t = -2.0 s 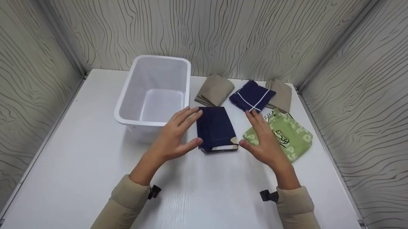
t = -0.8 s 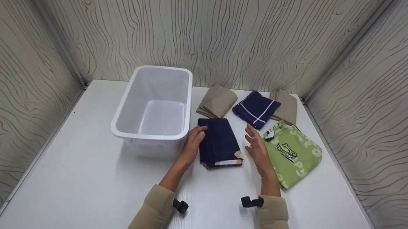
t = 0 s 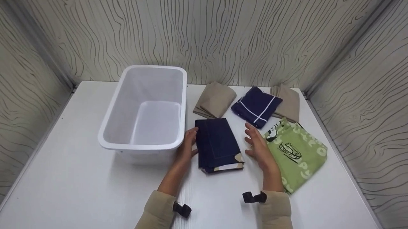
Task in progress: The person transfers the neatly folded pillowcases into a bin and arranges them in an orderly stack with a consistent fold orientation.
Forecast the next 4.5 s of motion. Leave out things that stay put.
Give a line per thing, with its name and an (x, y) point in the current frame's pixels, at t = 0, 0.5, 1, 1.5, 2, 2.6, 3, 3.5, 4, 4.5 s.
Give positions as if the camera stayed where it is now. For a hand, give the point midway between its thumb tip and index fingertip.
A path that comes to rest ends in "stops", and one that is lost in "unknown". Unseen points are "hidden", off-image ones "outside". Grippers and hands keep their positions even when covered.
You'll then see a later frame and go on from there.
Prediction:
left hand: (201, 136) (203, 139) (205, 140) (206, 141) (207, 142) (212, 146) (210, 146) (210, 144) (210, 142) (211, 140)
right hand: (253, 132) (249, 134) (246, 135) (239, 139) (235, 141) (234, 148) (235, 147) (237, 144) (239, 142) (241, 141)

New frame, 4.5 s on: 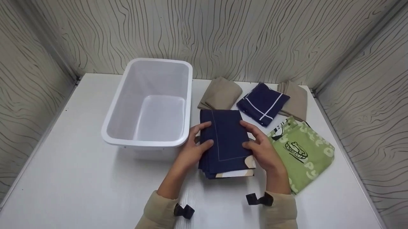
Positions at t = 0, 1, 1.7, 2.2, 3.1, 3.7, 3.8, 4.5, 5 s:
folded navy pillowcase with cream corner: (225, 143) (230, 143) (233, 144) (233, 144) (217, 144) (197, 127) (194, 124) (175, 110) (165, 104)
left hand: (216, 138) (220, 138) (224, 139) (225, 140) (209, 139) (186, 120) (183, 118) (163, 104) (156, 95)
right hand: (247, 139) (252, 137) (255, 137) (257, 137) (243, 137) (225, 121) (222, 118) (204, 107) (194, 102)

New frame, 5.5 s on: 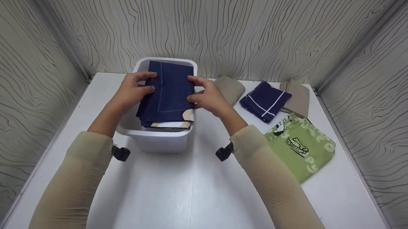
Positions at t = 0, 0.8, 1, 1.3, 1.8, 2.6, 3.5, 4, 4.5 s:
folded navy pillowcase with cream corner: (168, 94) (167, 94) (167, 95) (165, 94) (162, 114) stops
left hand: (159, 88) (161, 88) (161, 88) (159, 87) (158, 87) (176, 87) (243, 135) (258, 143) (268, 145)
right hand: (193, 93) (190, 92) (189, 91) (188, 92) (189, 90) (207, 90) (274, 136) (306, 149) (321, 160)

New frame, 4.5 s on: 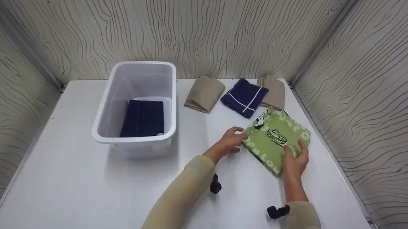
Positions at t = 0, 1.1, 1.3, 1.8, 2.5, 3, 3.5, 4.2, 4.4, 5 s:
folded green printed pillowcase: (277, 139) (260, 148) (258, 148) (246, 149) (229, 144) (221, 137) stops
left hand: (250, 139) (244, 145) (241, 147) (229, 153) (215, 153) (206, 152) (201, 144) (203, 132) (204, 131) (210, 137)
right hand: (299, 148) (288, 155) (285, 154) (273, 152) (255, 141) (246, 131) (254, 131) (254, 134) (251, 133) (245, 136)

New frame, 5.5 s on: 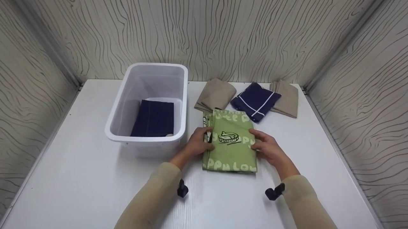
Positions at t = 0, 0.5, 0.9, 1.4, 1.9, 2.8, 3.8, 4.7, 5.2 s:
folded green printed pillowcase: (229, 141) (230, 139) (232, 135) (237, 128) (235, 120) (207, 111) (182, 102) (162, 97) (156, 99)
left hand: (218, 143) (218, 141) (219, 138) (223, 131) (220, 121) (192, 113) (165, 104) (147, 95) (144, 95)
right hand: (255, 144) (256, 142) (259, 138) (266, 131) (266, 124) (242, 112) (216, 104) (197, 99) (187, 97)

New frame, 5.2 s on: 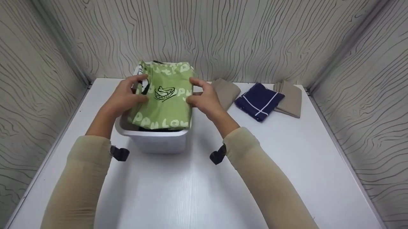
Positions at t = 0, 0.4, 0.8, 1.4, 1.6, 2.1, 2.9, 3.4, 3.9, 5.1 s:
folded green printed pillowcase: (164, 96) (162, 99) (162, 99) (162, 99) (163, 99) (163, 108) (165, 113) stops
folded beige pillowcase: (226, 94) (226, 94) (226, 94) (226, 94) (226, 94) (226, 94) (226, 94) (226, 94) (226, 94) (222, 83)
left hand: (152, 92) (152, 94) (153, 95) (152, 96) (153, 96) (148, 93) (176, 98) (230, 138) (222, 127) (222, 121)
right hand: (194, 95) (191, 96) (191, 97) (190, 98) (190, 98) (194, 95) (217, 100) (232, 114) (233, 120) (228, 125)

